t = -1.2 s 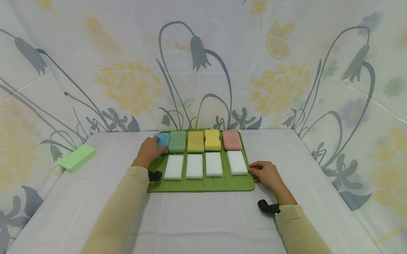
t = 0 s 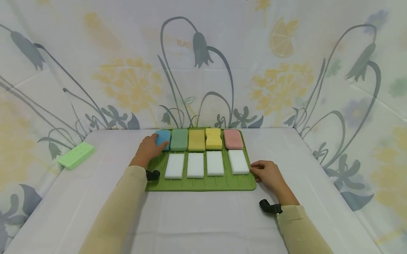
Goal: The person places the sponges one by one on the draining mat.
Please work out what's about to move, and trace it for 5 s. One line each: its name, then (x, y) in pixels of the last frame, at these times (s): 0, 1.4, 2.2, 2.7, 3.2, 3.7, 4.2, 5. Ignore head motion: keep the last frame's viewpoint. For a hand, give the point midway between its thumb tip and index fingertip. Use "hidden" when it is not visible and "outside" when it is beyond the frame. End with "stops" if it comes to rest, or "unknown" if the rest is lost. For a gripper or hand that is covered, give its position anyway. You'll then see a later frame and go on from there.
light green sponge: (76, 155) (76, 155) (77, 154) (78, 154) (84, 156) (90, 156) (102, 157) (125, 162)
left hand: (165, 138) (107, 142) (83, 150) (81, 154) (85, 154) (94, 153) (105, 154) (129, 158)

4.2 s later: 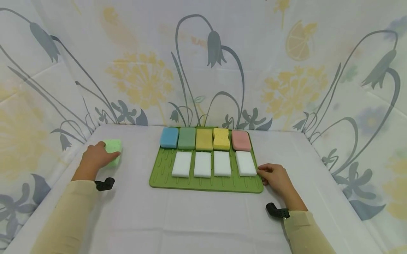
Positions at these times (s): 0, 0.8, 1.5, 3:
light green sponge: (111, 152) (134, 158) (154, 160) (168, 162)
left hand: (114, 149) (137, 154) (156, 156) (170, 157)

